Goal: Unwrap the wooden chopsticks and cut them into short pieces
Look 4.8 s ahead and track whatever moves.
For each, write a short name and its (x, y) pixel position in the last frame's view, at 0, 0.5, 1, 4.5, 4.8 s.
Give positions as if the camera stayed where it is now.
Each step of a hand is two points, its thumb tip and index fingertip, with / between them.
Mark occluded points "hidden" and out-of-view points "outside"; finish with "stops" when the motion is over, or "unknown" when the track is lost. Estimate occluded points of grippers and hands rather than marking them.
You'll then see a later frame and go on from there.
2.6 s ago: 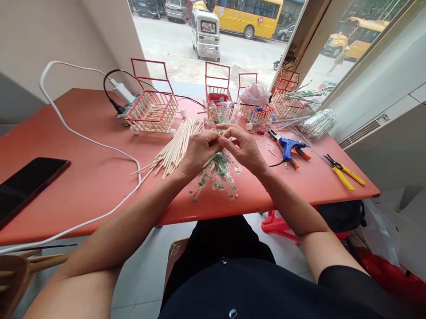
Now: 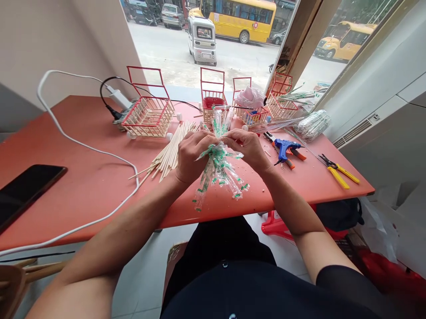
bundle of clear and green plastic wrappers: (218, 156) (224, 154) (240, 146) (88, 108) (88, 108)
left hand: (217, 142)/(218, 146) (219, 142)/(221, 147) (228, 150)/(231, 154) unknown
right hand: (220, 138)/(221, 145) (220, 131)/(228, 141) (241, 111)/(245, 131) (256, 101)/(244, 118) (265, 101)/(248, 121)

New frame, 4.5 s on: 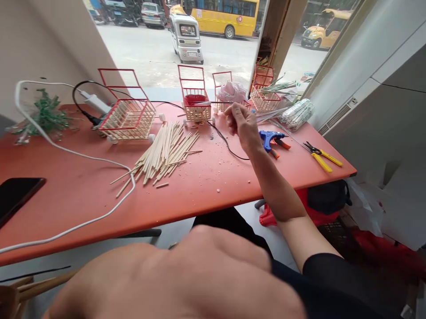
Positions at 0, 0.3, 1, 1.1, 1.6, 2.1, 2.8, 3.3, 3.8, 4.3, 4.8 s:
wooden chopstick: hidden hidden hidden hidden hidden hidden hidden hidden hidden (177, 134) (214, 130)
wooden chopstick: hidden hidden hidden hidden hidden hidden hidden hidden (203, 151) (220, 132) (212, 130)
right hand: (231, 92)/(224, 112) (239, 92)/(228, 114) (280, 144)/(285, 152) (273, 157)/(279, 157) (280, 153)/(279, 152) (310, 153)/(307, 153) (225, 151)/(228, 158) (207, 140)/(205, 141) (200, 154)/(205, 154) (214, 134)/(220, 142) (202, 137)/(214, 147)

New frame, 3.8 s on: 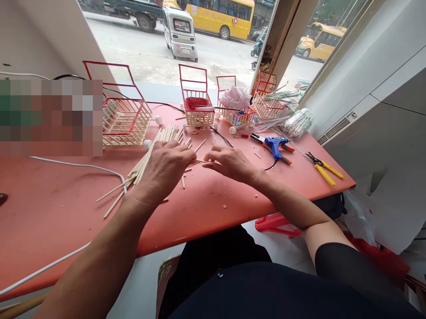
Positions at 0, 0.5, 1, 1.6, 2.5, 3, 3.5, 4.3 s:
yellow-handled cutting pliers: (322, 167) (322, 167) (322, 167) (322, 167) (322, 167) (322, 167) (319, 166) (311, 169)
wooden chopstick: hidden (176, 142) (220, 140) (212, 153) (202, 159) (200, 159) (202, 164) (203, 164)
wooden chopstick: (205, 161) (225, 141) (218, 140) (210, 153) (200, 160) (198, 160) (201, 165) (201, 164)
left hand: (193, 159)/(191, 166) (167, 148)/(169, 152) (197, 156)/(202, 154) (223, 147)/(217, 147) (208, 147)/(201, 149) (206, 150)/(200, 149) (209, 157)/(202, 154) (215, 164)/(209, 157)
right hand: (202, 164)/(206, 163) (218, 143)/(224, 152) (208, 149)/(218, 157) (199, 166)/(207, 172) (198, 186)/(203, 190) (267, 152)/(264, 144) (313, 173)/(316, 171) (304, 176)/(291, 169)

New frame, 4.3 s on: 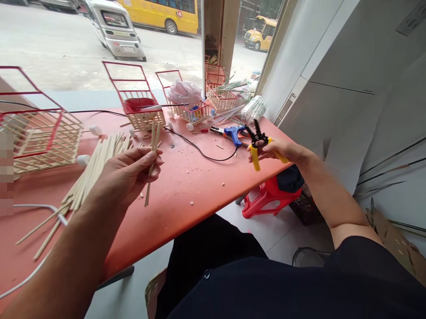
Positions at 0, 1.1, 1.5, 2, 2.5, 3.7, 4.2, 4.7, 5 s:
yellow-handled cutting pliers: (261, 145) (185, 164) (183, 169) (184, 171) (182, 171) (182, 145) (170, 133) (177, 140) (174, 139)
wooden chopstick: (153, 164) (136, 155) (139, 161) (141, 166) (135, 148) (147, 165) (146, 166) (141, 162) (147, 164)
wooden chopstick: (150, 164) (136, 157) (140, 166) (142, 169) (139, 150) (145, 165) (145, 166) (139, 162) (142, 165)
left hand: (167, 160)/(160, 155) (136, 159)/(139, 160) (142, 163)/(145, 163) (149, 169)/(147, 168) (152, 154)/(150, 155) (172, 156)/(170, 168) (178, 160)/(171, 169) (158, 152)/(155, 156) (159, 152)/(155, 156)
right hand: (261, 153)/(250, 150) (197, 170)/(179, 179) (198, 175)/(181, 185) (200, 173)/(190, 187) (196, 176)/(189, 184) (190, 150)/(172, 152) (178, 143)/(153, 143) (183, 155)/(176, 161) (178, 143)/(178, 166)

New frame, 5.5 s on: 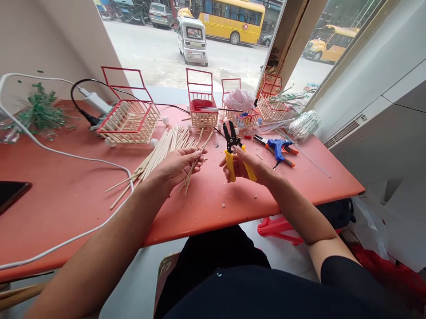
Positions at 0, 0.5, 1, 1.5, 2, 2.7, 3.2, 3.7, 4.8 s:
yellow-handled cutting pliers: (234, 150) (240, 145) (239, 147) (241, 145) (232, 143) (233, 141) (233, 142) (245, 142) (220, 154)
wooden chopstick: (197, 159) (199, 157) (198, 151) (200, 145) (206, 161) (212, 169) (211, 169) hidden (190, 151)
wooden chopstick: (194, 161) (194, 157) (192, 151) (197, 145) (204, 161) (210, 169) (210, 169) hidden (193, 172)
left hand: (202, 153)/(206, 153) (202, 147)/(200, 145) (204, 141)/(198, 142) (212, 147)/(209, 152) (217, 160)/(216, 162) (223, 160)/(224, 167) (220, 161)/(219, 166) unknown
right hand: (230, 140)/(221, 167) (232, 140)/(224, 159) (228, 144)/(223, 161) (231, 142)/(225, 160) (218, 150)/(221, 157) (214, 151)/(221, 158) (215, 150)/(220, 158) (233, 138)/(232, 153) (208, 161)/(229, 170)

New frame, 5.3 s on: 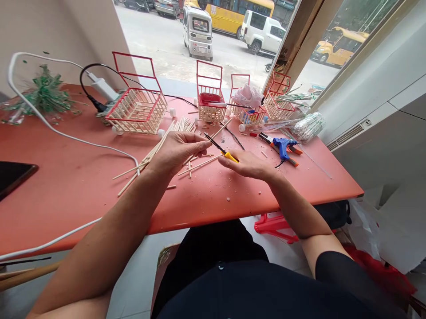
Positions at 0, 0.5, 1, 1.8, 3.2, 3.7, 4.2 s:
wooden chopstick: (208, 142) (209, 142) (211, 141) (213, 144) (216, 142) (220, 141) (214, 137)
left hand: (213, 144)/(209, 147) (215, 140)/(208, 149) (217, 142)/(212, 152) (217, 147)/(217, 153) (222, 149)/(218, 150) (227, 149)/(218, 161) (220, 146)/(219, 152)
right hand: (212, 158)/(232, 166) (215, 155)/(230, 166) (218, 152)/(231, 165) (221, 156)/(234, 164) (219, 155)/(226, 159) (223, 153)/(226, 144) (221, 153)/(226, 164)

